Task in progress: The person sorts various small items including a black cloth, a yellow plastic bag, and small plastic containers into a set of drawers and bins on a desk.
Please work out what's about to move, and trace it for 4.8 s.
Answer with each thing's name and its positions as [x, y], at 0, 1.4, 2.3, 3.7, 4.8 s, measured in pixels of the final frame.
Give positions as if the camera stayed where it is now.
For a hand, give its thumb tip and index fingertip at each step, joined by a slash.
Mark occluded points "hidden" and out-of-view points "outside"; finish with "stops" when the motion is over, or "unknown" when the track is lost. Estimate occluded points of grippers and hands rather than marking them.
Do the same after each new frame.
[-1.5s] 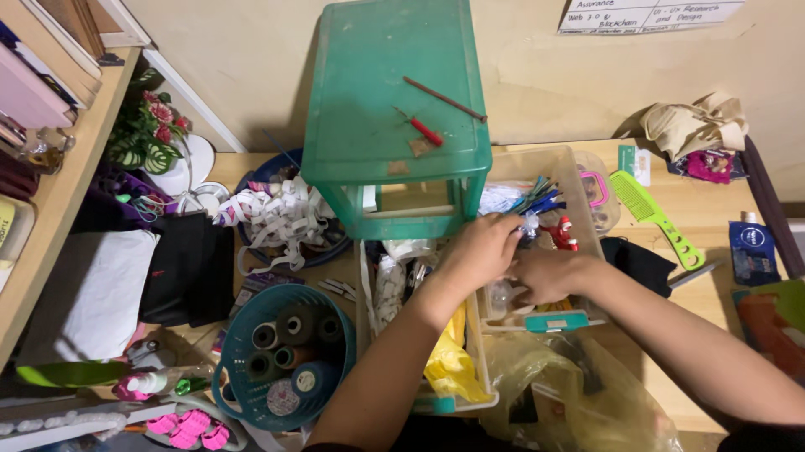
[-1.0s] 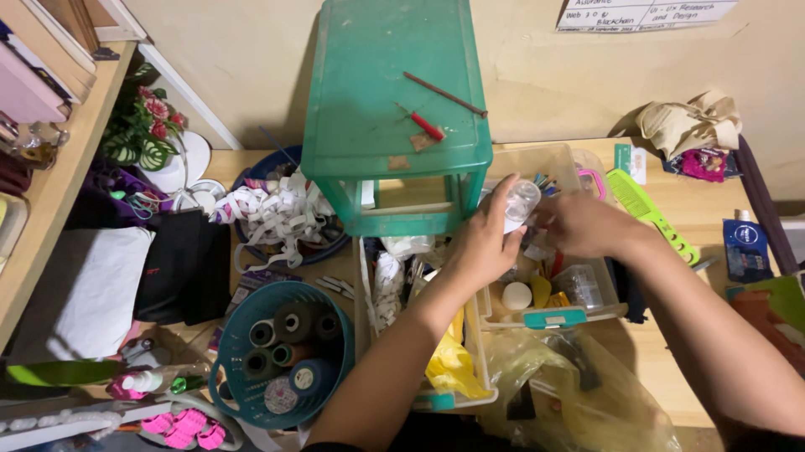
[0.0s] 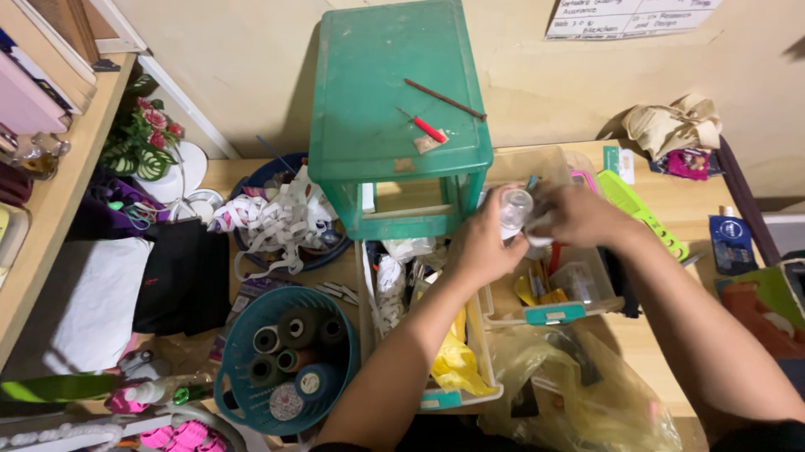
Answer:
small clear plastic jar: [513, 208] [499, 228] stops
small jar with white lid: [538, 234] [522, 213] [527, 211] [529, 212] [612, 225]
flat orange-yellow tool: [525, 290] hidden hidden hidden [634, 253]
left hand: [522, 235]/[511, 180] [519, 232]/[502, 204] [520, 230]/[505, 200] [521, 230]/[506, 201] [520, 231]/[505, 209]
right hand: [532, 241]/[530, 209] [496, 269]/[486, 259] [497, 275]/[490, 269] [503, 287]/[495, 276] [631, 207]/[645, 224]

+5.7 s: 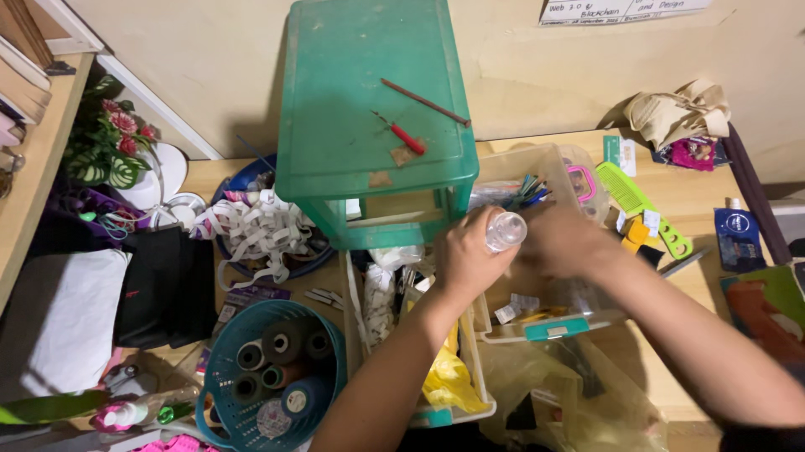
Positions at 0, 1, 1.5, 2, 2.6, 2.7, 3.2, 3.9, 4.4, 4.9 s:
small clear plastic jar: [504, 231] [499, 231] [493, 238] [483, 239] [484, 237] [487, 235] [489, 234] [495, 235] [494, 239] [502, 241]
clear thread case with pink handle: [582, 186] [581, 177] [667, 138] [544, 254] [516, 289] [516, 288] [507, 285] [513, 293] [509, 292] [498, 286]
left hand: [518, 233]/[503, 216] [514, 234]/[499, 214] [515, 231]/[498, 218] [507, 224]/[483, 220] [506, 223]/[486, 219] [508, 224]/[487, 220] [509, 228]/[489, 221] stops
right hand: [530, 261]/[535, 240] [559, 178]/[574, 160] [657, 134]/[718, 77] [518, 240]/[513, 197] [495, 275]/[491, 261] [503, 275]/[490, 253] [510, 309]/[498, 240] [500, 305]/[484, 264] [503, 302]/[497, 225] [504, 306]/[473, 228]

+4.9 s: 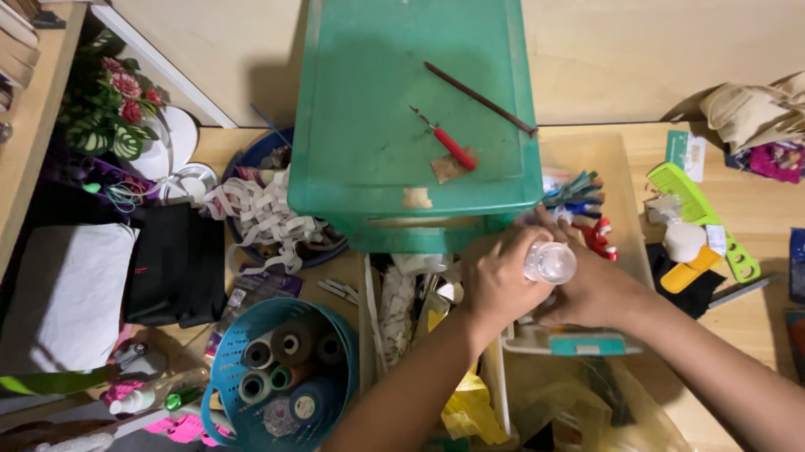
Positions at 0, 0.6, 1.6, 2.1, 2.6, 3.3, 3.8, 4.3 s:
small clear plastic jar: [548, 262] [548, 259] [576, 258] [576, 262] [578, 262] [572, 262] [535, 251] [555, 254]
clear thread case with pink handle: [535, 308] [549, 302] [544, 294] [541, 306] stops
left hand: [553, 261]/[544, 240] [561, 255]/[548, 237] [568, 270]/[560, 245] [570, 271]/[560, 242] [569, 268]/[561, 247] [566, 277]/[557, 248] [573, 255]/[550, 239] [573, 260]/[555, 237]
right hand: [536, 326]/[509, 237] [546, 303]/[534, 224] [553, 297]/[544, 285] [549, 312]/[537, 289] [540, 328]/[525, 282] [563, 308]/[566, 293] [533, 254]/[528, 217] [560, 264]/[559, 239]

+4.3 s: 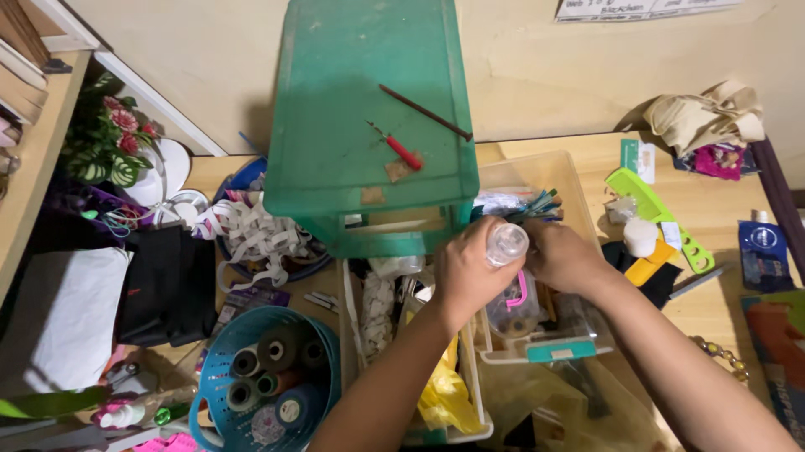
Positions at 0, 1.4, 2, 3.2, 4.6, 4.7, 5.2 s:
small clear plastic jar: [506, 244] [560, 287] [553, 319] hidden hidden hidden hidden
clear thread case with pink handle: [513, 301] [523, 315] [516, 312] [523, 316] stops
left hand: [522, 247]/[504, 228] [522, 284]/[527, 287] [519, 280]/[524, 283] [545, 289]/[546, 255] [519, 269]/[526, 264] [519, 268]/[524, 263] [519, 257]/[524, 257]
right hand: [523, 257]/[521, 234] [574, 288]/[564, 248] [567, 328]/[552, 309] [614, 243]/[616, 212] [558, 290]/[557, 275] [555, 302]/[553, 290] [542, 279]/[546, 276]

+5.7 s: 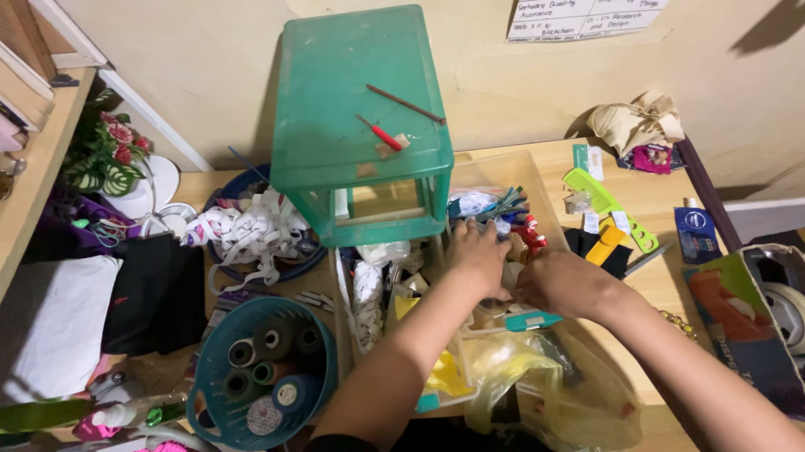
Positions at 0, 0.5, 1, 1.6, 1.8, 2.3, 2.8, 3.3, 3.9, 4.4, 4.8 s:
flat orange-yellow tool: [604, 246] [604, 246] [604, 246] [604, 243] [606, 252] [550, 208] hidden hidden [511, 185] stops
yellow tailor's chalk: hidden hidden hidden hidden hidden hidden hidden [625, 233] [629, 226] [633, 228] [572, 230]
bundle of colored zippers: [491, 206] [491, 206] [491, 206] [491, 206] [491, 206] [507, 203] [506, 207] [506, 204] [512, 208] stops
left hand: [505, 297]/[507, 244] [498, 304]/[493, 262] [509, 238]/[513, 237] [507, 284]/[517, 271] [505, 266]/[514, 267] [489, 216]/[503, 197] [477, 213]/[489, 180] [483, 211]/[496, 182] [481, 210]/[493, 184] [482, 210]/[494, 187] [490, 214]/[504, 193]
right hand: [524, 297]/[525, 293] [531, 291]/[537, 295] [606, 218]/[598, 207] [606, 251]/[625, 222] [607, 257]/[620, 227] [560, 210]/[556, 197] [520, 171]/[522, 173] [522, 182]/[527, 185] [618, 233]/[623, 216] [612, 240]/[644, 210] [585, 231]/[588, 205]

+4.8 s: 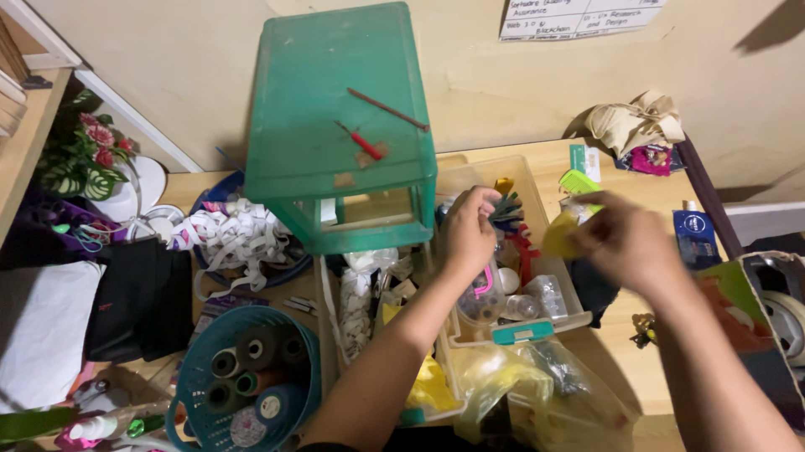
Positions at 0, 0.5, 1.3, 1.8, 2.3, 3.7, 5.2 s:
bundle of colored zippers: [503, 211] [497, 214] [506, 213] [505, 214] [507, 214] [503, 213] [478, 212]
left hand: [479, 218]/[493, 197] [481, 220]/[492, 201] [479, 219]/[496, 202] [478, 215]/[494, 205] [478, 212]/[494, 203] [471, 219]/[491, 198] [509, 287]/[509, 284]
right hand: [575, 237]/[579, 209] [516, 255]/[516, 257] [533, 246]/[537, 241] [655, 283]/[641, 270] [617, 273]/[637, 250] [583, 221]/[569, 200] [543, 289]/[544, 267]

